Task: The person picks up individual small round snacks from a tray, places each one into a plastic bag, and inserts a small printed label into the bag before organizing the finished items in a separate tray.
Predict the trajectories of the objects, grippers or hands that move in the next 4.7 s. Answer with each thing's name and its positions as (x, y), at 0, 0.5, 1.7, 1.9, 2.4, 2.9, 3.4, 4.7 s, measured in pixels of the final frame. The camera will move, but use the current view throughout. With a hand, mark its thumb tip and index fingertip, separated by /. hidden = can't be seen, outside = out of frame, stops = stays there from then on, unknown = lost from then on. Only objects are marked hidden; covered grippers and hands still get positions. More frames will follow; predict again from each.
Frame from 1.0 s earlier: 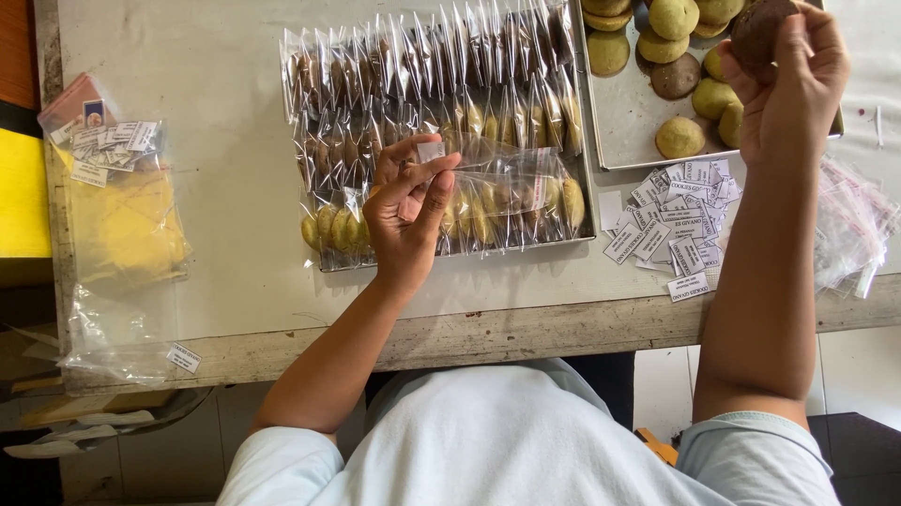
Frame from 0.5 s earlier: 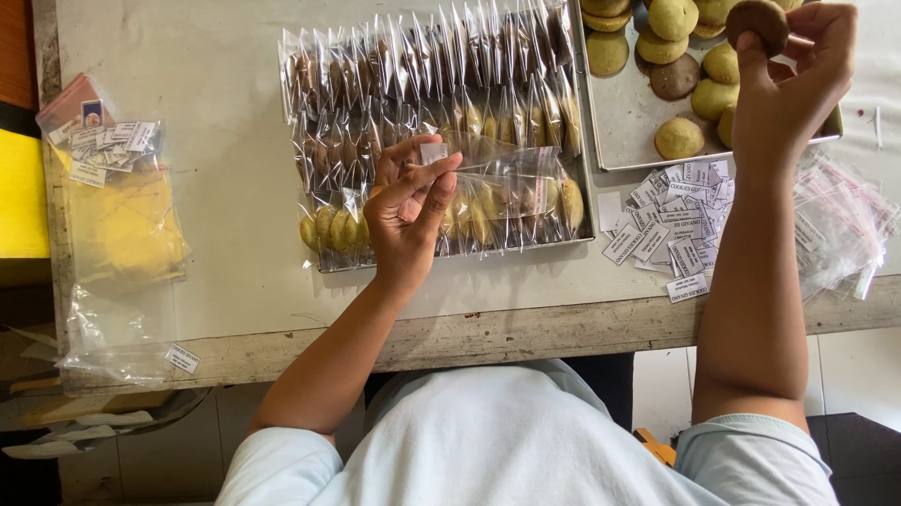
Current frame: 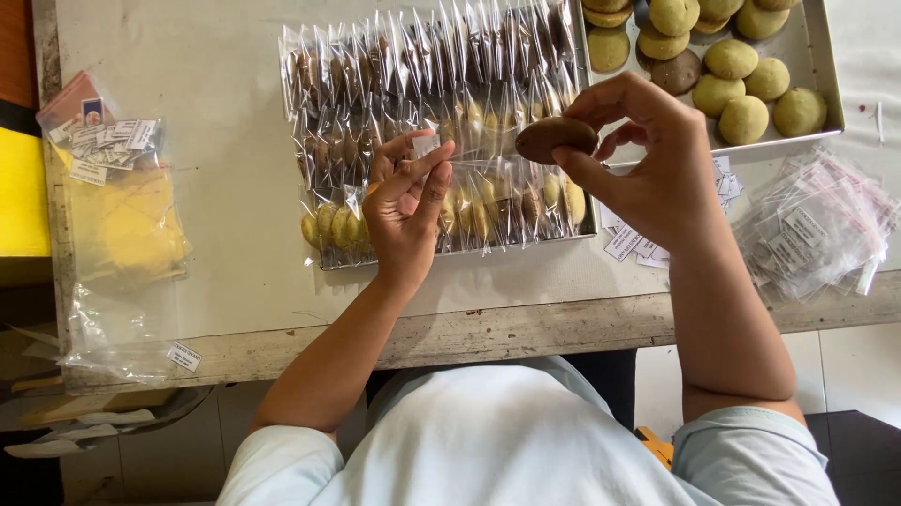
round brown cookie: (555, 139) (517, 153) (468, 176) (464, 177) (482, 194) (500, 199) (501, 189) (495, 178)
small clear plastic bag with label: (486, 164) (493, 167) (496, 174) (496, 174) (513, 189) (518, 184) (505, 164) (495, 152)
left hand: (447, 172)/(446, 150) (460, 177)/(464, 152) (483, 207)/(460, 138) (482, 208)/(462, 134) (481, 225)/(492, 158) (458, 197)/(515, 177) (466, 185)/(467, 171) (452, 181)/(459, 161)
right hand: (561, 153)/(575, 116) (523, 169)/(530, 136) (533, 169)/(502, 156) (543, 176)/(506, 153) (635, 113)/(664, 11) (529, 172)/(536, 177) (534, 152)/(546, 149) (521, 158)/(527, 148)

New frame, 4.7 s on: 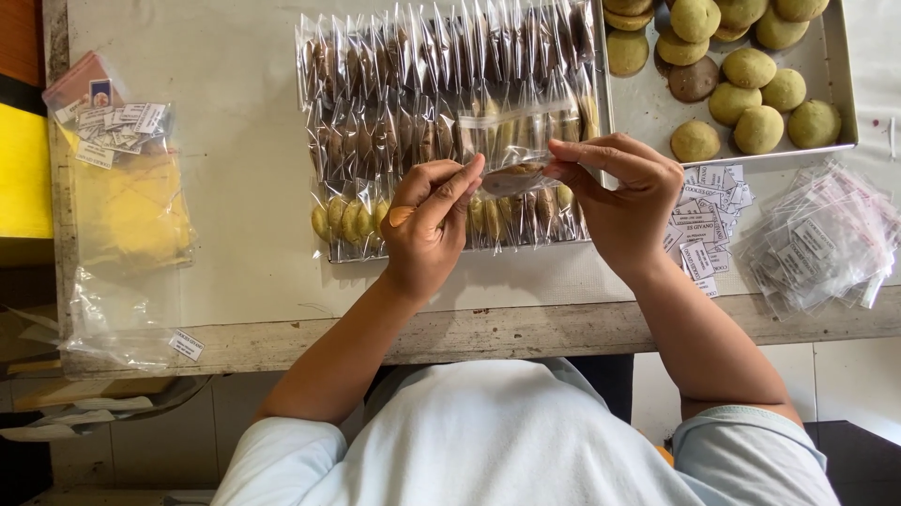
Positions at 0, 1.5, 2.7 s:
round brown cookie: (515, 177) (521, 188) (511, 41)
small clear plastic bag with label: (517, 150) (531, 178) (526, 38)
left hand: (472, 178)/(481, 158) (519, 233)/(511, 205) (420, 178)/(402, 149)
right hand: (543, 158)/(550, 149) (562, 170)/(571, 116) (532, 48)/outside

